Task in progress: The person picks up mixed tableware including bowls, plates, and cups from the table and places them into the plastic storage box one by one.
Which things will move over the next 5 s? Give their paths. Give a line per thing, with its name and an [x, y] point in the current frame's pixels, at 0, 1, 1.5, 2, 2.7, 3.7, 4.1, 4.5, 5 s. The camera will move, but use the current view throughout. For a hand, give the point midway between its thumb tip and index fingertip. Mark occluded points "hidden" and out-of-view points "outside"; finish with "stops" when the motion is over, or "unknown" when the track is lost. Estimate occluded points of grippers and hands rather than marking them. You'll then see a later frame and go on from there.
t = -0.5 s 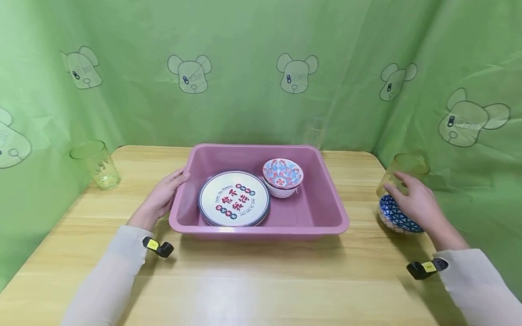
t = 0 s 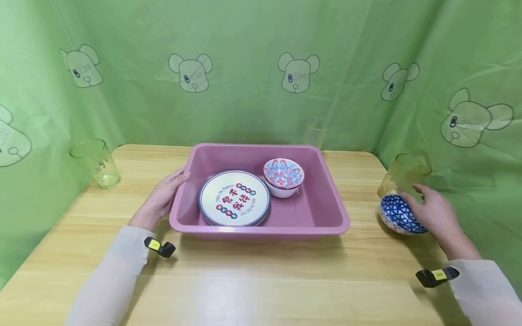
blue patterned bowl: [401, 215] [404, 216] [401, 215] [398, 214] [390, 211] [379, 190] [376, 183] [368, 176] [354, 166]
left hand: [204, 169] [204, 170] [205, 170] [204, 170] [205, 170] [206, 171] [204, 170] [202, 161] [221, 148]
right hand: [419, 187] [425, 203] unknown

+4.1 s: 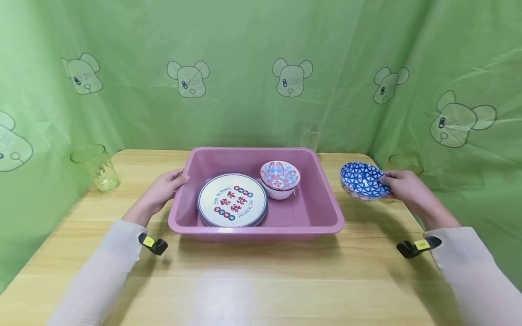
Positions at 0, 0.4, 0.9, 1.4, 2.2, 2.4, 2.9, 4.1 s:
blue patterned bowl: [365, 181] [358, 175] [343, 165] [327, 154] [306, 143] [301, 143] [293, 143] [281, 152]
left hand: [202, 172] [200, 164] [219, 151] [235, 140] [266, 131] [273, 132] [283, 138] [279, 152]
right hand: [390, 177] [382, 172] [368, 161] [353, 151] [334, 140] [329, 141] [320, 142] [308, 151]

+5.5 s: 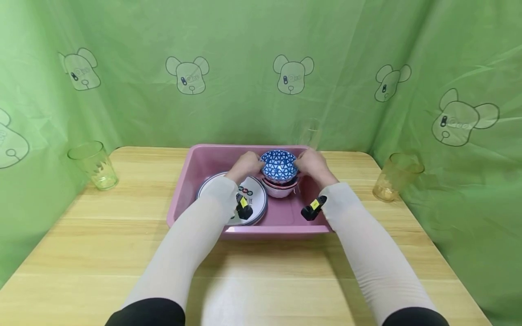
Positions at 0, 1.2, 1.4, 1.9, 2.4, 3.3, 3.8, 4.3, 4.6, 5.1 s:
left hand: [276, 166] [276, 172] [276, 172] [277, 171] [278, 170] [250, 150] [225, 148] [201, 156] [197, 162] [200, 167]
right hand: [309, 165] [311, 167] [312, 167] [312, 167] [314, 166] [318, 155] [330, 152] [345, 151] [357, 150] [377, 149]

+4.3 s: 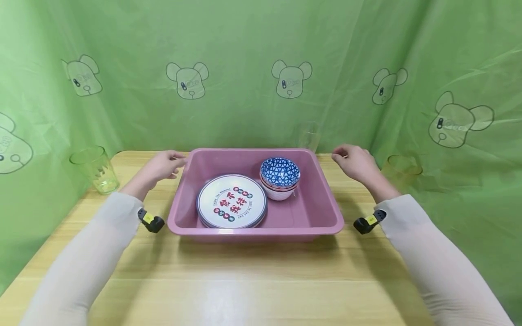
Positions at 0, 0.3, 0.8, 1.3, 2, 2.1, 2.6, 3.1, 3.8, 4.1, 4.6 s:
amber translucent cup: [401, 174] [401, 174] [401, 174] [401, 174] [401, 174] [401, 174] [389, 177] [387, 179] [381, 178] [376, 174] [368, 164]
left hand: [201, 159] [197, 165] [200, 170] stops
right hand: [343, 154] [354, 152] [375, 151] [393, 153] [413, 157] [414, 158] [415, 162] [414, 164] [406, 163] [401, 157] [390, 149]

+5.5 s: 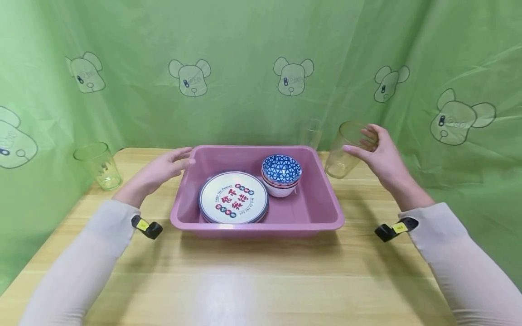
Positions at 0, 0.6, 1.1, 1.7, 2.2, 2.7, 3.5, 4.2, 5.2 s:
amber translucent cup: [349, 150] [334, 150] [316, 156] [302, 165] [294, 173] [286, 179] [283, 189] [283, 195] [283, 196]
left hand: [208, 155] [243, 141] [278, 139] [300, 147] [299, 152] [298, 161] [293, 174] [293, 181] [294, 184]
right hand: [370, 135] [352, 133] [332, 140] [317, 147] [310, 154] [301, 163] [300, 174] [299, 183] [302, 180]

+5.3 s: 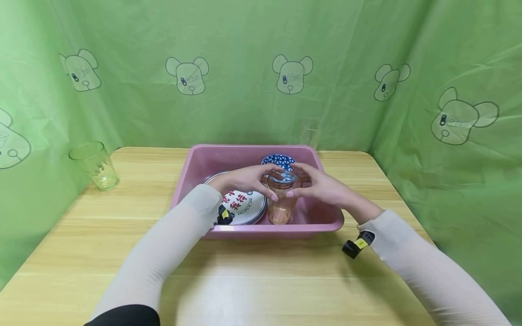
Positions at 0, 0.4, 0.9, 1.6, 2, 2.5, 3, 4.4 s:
right hand: [302, 178] [308, 166] [317, 149] [331, 133] [335, 130] [333, 126] [330, 126] [327, 130]

